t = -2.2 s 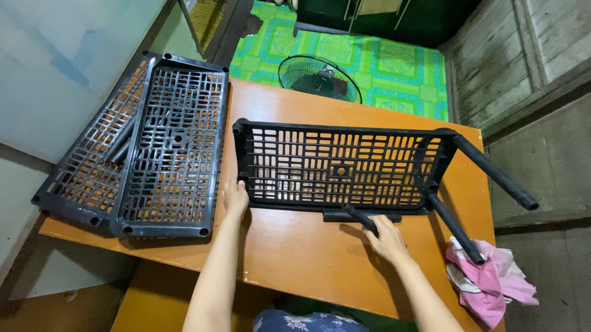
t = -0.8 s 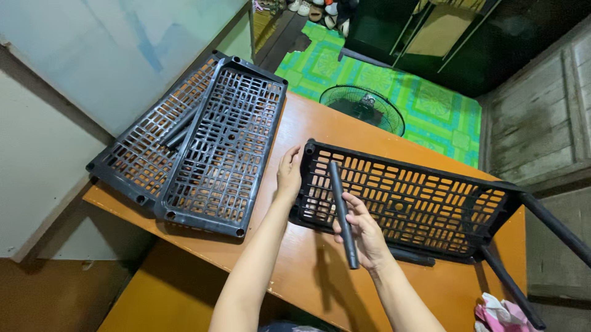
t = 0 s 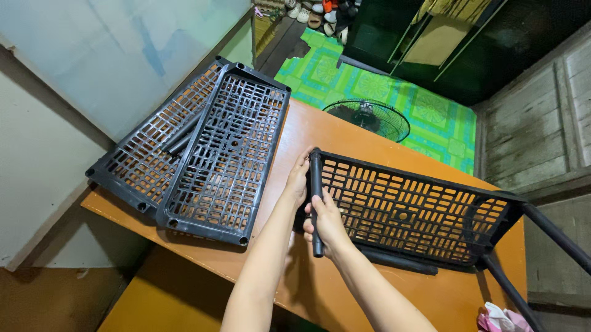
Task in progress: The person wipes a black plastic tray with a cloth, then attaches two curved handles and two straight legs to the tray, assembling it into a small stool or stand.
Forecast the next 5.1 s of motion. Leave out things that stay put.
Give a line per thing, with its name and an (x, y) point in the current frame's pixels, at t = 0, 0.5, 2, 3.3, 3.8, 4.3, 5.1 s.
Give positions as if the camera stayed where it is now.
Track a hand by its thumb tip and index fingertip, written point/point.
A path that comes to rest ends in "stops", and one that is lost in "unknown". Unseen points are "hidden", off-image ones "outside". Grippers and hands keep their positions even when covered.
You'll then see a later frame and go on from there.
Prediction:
black plastic leg tube: (317, 205) (316, 197) (318, 196) (319, 199) (318, 199) (316, 197) (325, 226)
black plastic leg tube: (395, 261) (395, 261) (395, 261) (395, 261) (395, 261) (395, 261) (405, 289)
left hand: (307, 160)/(314, 147) (309, 164)/(315, 151) (306, 161)/(312, 153) (304, 156)/(310, 151) (307, 157)/(315, 153) (302, 159)/(311, 154) (304, 213)/(310, 209)
right hand: (316, 196)/(313, 194) (319, 184)/(313, 188) (320, 176)/(310, 182) (325, 184)/(311, 192) (323, 181)/(310, 187) (332, 186)/(312, 193) (398, 291)/(402, 278)

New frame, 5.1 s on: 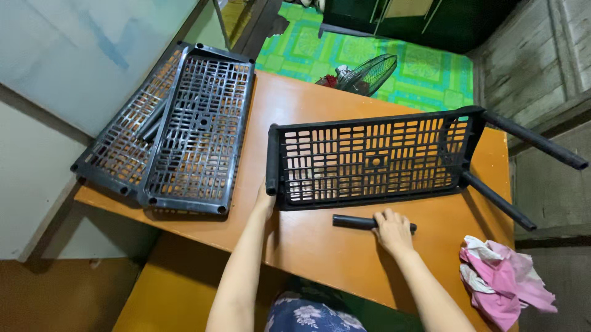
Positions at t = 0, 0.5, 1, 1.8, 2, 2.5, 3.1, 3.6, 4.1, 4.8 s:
black plastic tray with handles and legs: (375, 160) (370, 165) (370, 164) (367, 164) (370, 162) (365, 164) (368, 164) (366, 161) (370, 163) (363, 163)
black plastic leg tube: (371, 224) (334, 246) (305, 243) (277, 231) (279, 230) (272, 237) (276, 236) (279, 235) (281, 234) (277, 241)
left hand: (272, 174)/(279, 170) (268, 192)/(271, 183) (271, 209)/(274, 181) (273, 183)/(282, 182) (273, 183)/(282, 183) (271, 183)/(281, 183) (271, 184)/(278, 182) (278, 197)/(277, 181) (279, 197)/(278, 183) (209, 190)/(210, 192)
right hand: (373, 230)/(376, 218) (346, 243)/(328, 241) (317, 258)/(315, 240) (285, 249)/(294, 230) (284, 243)/(281, 235) (282, 233)/(277, 230) (285, 234)/(280, 231) (275, 221)/(276, 227) (280, 218)/(277, 224) (302, 206)/(301, 208)

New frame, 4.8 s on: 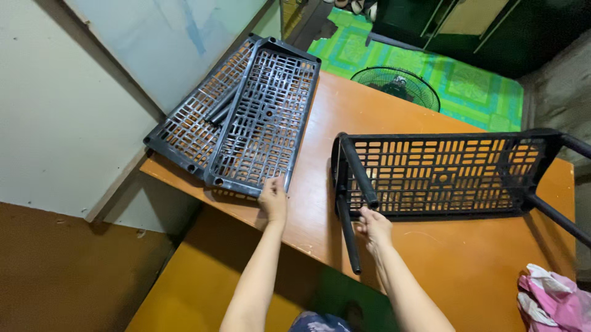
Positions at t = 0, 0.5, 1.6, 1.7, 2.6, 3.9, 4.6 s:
black perforated plastic tray: (267, 117) (266, 116) (274, 118) (275, 120) (299, 123) (571, 247) (538, 241)
left hand: (280, 179)/(280, 181) (252, 181)/(253, 191) (260, 185)/(252, 178) (260, 186)/(255, 180) (269, 193)/(263, 182) (436, 238)/(463, 242) (372, 222)/(389, 215)
right hand: (363, 209)/(360, 211) (372, 218)/(368, 216) (371, 231)/(366, 230) (371, 231)/(366, 231) (386, 231)/(382, 229) outside (563, 293)/(561, 270)

